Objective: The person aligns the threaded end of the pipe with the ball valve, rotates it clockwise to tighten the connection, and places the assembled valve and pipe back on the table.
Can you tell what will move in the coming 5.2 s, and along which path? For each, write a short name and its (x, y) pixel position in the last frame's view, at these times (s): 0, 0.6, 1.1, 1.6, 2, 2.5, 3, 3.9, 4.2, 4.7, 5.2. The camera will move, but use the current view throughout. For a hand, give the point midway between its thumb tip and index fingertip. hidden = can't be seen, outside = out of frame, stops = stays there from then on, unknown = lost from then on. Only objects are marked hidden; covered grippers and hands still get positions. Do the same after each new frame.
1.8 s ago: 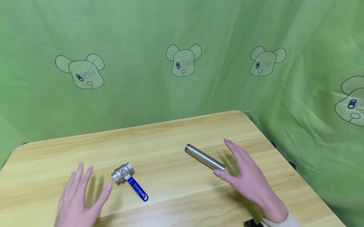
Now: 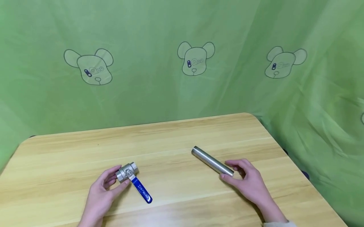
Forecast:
steel ball valve with blue handle: (130, 175) (130, 174) (129, 174) (128, 173) (128, 172) (135, 174) (139, 176) (142, 177) (141, 176) (139, 177) (138, 177)
threaded steel pipe: (213, 161) (212, 161) (212, 162) (214, 160) (212, 160) (196, 157) (182, 161) (177, 168) (176, 169) (174, 169) (173, 170)
left hand: (135, 172) (136, 171) (137, 172) (135, 172) (135, 169) (143, 172) (146, 173) (151, 173) (149, 172) stops
right hand: (231, 167) (230, 170) (230, 170) (233, 166) (234, 163) (219, 158) (207, 158) (203, 163) (201, 164) (198, 164) (202, 168)

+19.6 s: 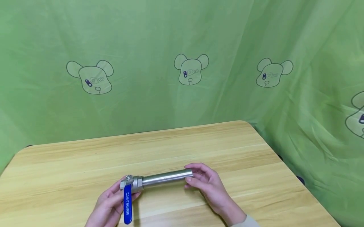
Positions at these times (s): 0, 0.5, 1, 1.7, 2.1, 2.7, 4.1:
left hand: (138, 181) (145, 183) (142, 184) stops

